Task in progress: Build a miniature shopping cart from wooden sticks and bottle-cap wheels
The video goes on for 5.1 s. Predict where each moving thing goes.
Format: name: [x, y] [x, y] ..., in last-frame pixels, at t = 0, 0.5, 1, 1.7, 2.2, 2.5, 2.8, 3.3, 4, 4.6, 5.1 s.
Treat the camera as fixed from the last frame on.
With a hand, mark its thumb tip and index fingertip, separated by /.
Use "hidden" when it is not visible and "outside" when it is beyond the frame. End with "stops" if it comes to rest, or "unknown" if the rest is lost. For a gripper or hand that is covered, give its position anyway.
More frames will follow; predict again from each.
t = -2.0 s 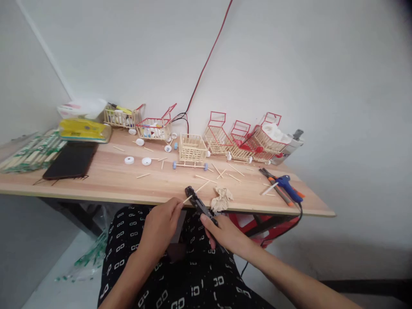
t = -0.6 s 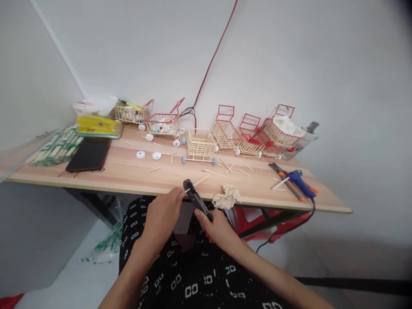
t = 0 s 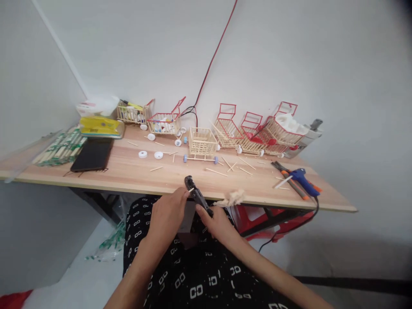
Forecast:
black cutting pliers: [198, 196] [214, 189] [245, 159] [281, 144] [264, 144] [261, 147] [260, 148] [260, 147] [245, 162] [253, 154] [253, 154]
crumpled beige paper: [232, 198] [234, 195] [235, 192] [176, 157] hidden hidden hidden [145, 142] stops
wooden stick: [191, 191] [177, 177] hidden hidden [184, 120] [205, 132] [202, 123] [197, 107] [204, 158] [220, 159] [224, 162]
left hand: [185, 193]/[186, 196] [178, 181]/[178, 190] [200, 178]/[201, 174] [173, 154]/[170, 158] [188, 124]/[186, 125] [197, 134]/[196, 134] [194, 139]/[196, 141] [191, 113]/[186, 113] [213, 164]/[206, 168] [229, 154]/[230, 163] [231, 154]/[234, 163]
right hand: [195, 206]/[207, 224] [217, 199]/[225, 216] [242, 161]/[233, 175] [276, 142]/[260, 151] [261, 146]/[246, 153] [258, 149]/[244, 157] [257, 151]/[242, 157] [258, 150]/[246, 159] [240, 169]/[251, 160] [229, 149]/[228, 160] [227, 150]/[224, 158]

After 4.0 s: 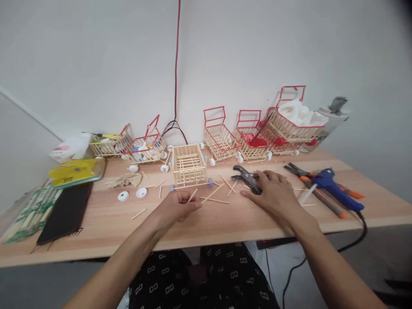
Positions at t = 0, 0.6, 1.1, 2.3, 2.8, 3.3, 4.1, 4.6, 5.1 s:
black cutting pliers: [248, 179] [255, 177] [255, 177] [255, 177] [255, 177] [255, 177] [255, 177] [266, 167] [265, 172]
wooden stick: [192, 196] [213, 191] [219, 192] [232, 186] hidden hidden [189, 202] [191, 205] [192, 205]
wooden stick: [212, 194] [221, 188] [222, 189] [236, 178] [220, 198] stops
left hand: [203, 204]/[197, 208] [223, 184]/[227, 192] [226, 180]/[233, 190] [235, 190]/[235, 198] unknown
right hand: [244, 190]/[257, 173] [223, 175]/[225, 186] [220, 176]/[220, 184] [237, 179]/[240, 191] [348, 167]/[356, 173] [277, 182]/[273, 187] [242, 195]/[243, 195] [281, 182]/[281, 185] [281, 185]/[281, 186]

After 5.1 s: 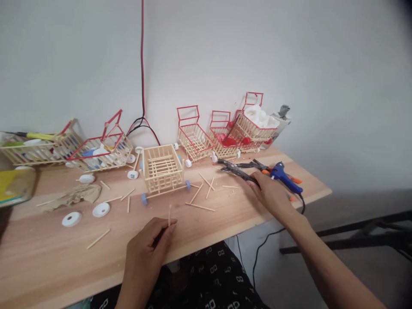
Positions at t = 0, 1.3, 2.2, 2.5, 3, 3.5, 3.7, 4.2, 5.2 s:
black cutting pliers: [237, 171] [229, 187] stops
wooden stick: [169, 216] [169, 213] [168, 214] [168, 214] [168, 214] [163, 215] [121, 206] [100, 188] [138, 220]
short wooden stick: hidden [201, 166] [152, 167] [154, 169] [154, 169] [153, 169] [154, 168] [158, 179] [171, 222]
left hand: [173, 227]/[176, 228] [170, 226]/[173, 222] [168, 229]/[171, 225] [168, 228]/[171, 224] [168, 228]/[172, 225] [166, 228]/[170, 224] [133, 216]/[136, 214] [111, 187]/[118, 186] [148, 220]/[151, 216]
right hand: [250, 181]/[250, 182] [204, 170]/[204, 173] [163, 169]/[170, 170] [163, 169]/[169, 169] [162, 170]/[168, 170] [163, 170]/[168, 171] [163, 171]/[168, 171] [172, 176]/[177, 180] [182, 214]/[182, 220]

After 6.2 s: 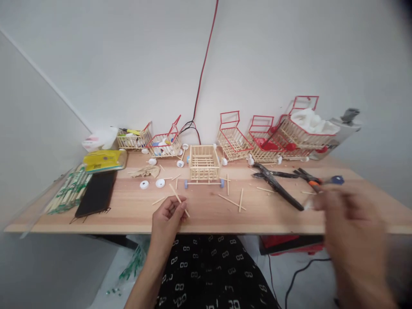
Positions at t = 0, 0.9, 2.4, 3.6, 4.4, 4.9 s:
wooden stick: [180, 201] [204, 186] [217, 202] [208, 193] hidden hidden
short wooden stick: [310, 193] [212, 184] hidden [218, 195] [207, 201] [203, 203]
left hand: [188, 203]/[186, 201] [203, 196]/[209, 184] [208, 202]/[213, 199] [211, 194]/[214, 191] [206, 195]/[204, 204] [186, 198]/[186, 203]
right hand: [304, 198]/[298, 200] [221, 188]/[211, 186] [237, 181]/[234, 181] [224, 201]/[223, 203] [209, 204]/[211, 210] [205, 205]/[210, 212]

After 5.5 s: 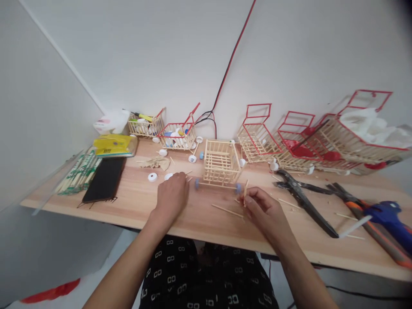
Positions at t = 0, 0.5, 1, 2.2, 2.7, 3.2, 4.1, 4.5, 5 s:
wooden stick: hidden [192, 202] [204, 207] [203, 206] [201, 205] [201, 204] [203, 207] [204, 218] [207, 219]
short wooden stick: [245, 197] [220, 206] [223, 204] [221, 218] [219, 215] [219, 217] [221, 216] [222, 209] [223, 208]
short wooden stick: [190, 182] [209, 194] [221, 203] [219, 218] [218, 215] [217, 217] [219, 216] [220, 209] [222, 208]
left hand: [186, 182]/[184, 185] [209, 198]/[200, 204] [224, 205]/[214, 209] [219, 209]/[221, 208] [222, 211]/[217, 209] [221, 208]/[214, 211] [222, 208]/[215, 207] [220, 214]/[218, 223] [225, 220]/[221, 239]
right hand: [244, 196]/[243, 201] [221, 208]/[222, 209] [222, 205]/[222, 207] [219, 213]/[221, 219] [219, 214]/[219, 216] [218, 211]/[218, 218] [218, 212]/[217, 219] [222, 206]/[220, 210] [219, 211]/[221, 214]

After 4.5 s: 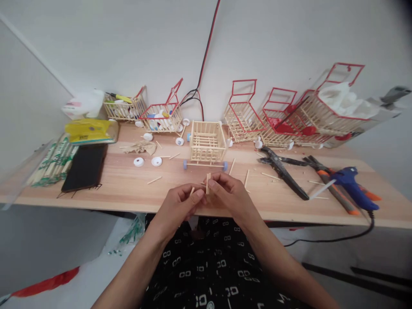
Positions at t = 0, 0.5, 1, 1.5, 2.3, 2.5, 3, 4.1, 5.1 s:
black cutting pliers: [281, 169] [281, 169] [281, 169] [281, 169] [281, 169] [281, 169] [277, 162] [320, 169] [271, 185]
wooden stick: [191, 193] [194, 194] [195, 200] [197, 197] [225, 179] [224, 175] [220, 171] [244, 174] [229, 171]
short wooden stick: [209, 184] [210, 183] [212, 187] [213, 185] [241, 175] [240, 170] [234, 166] [264, 173] [250, 169]
short wooden stick: [207, 184] [208, 183] [210, 187] [211, 185] [239, 174] [238, 170] [233, 166] [261, 173] [248, 169]
left hand: [205, 188]/[205, 197] [211, 193]/[208, 210] [211, 199]/[212, 207] [212, 195]/[213, 207] [242, 180]/[237, 193] [240, 175]/[235, 189] [237, 170]/[232, 184] [268, 176]/[261, 188] [252, 173]/[244, 184]
right hand: [208, 181]/[207, 186] [205, 186]/[208, 189] [208, 183]/[214, 193] [210, 182]/[217, 192] [251, 175]/[249, 169] [283, 169]/[283, 166] [285, 178]/[286, 177] [300, 190]/[278, 170] [279, 197]/[265, 204]

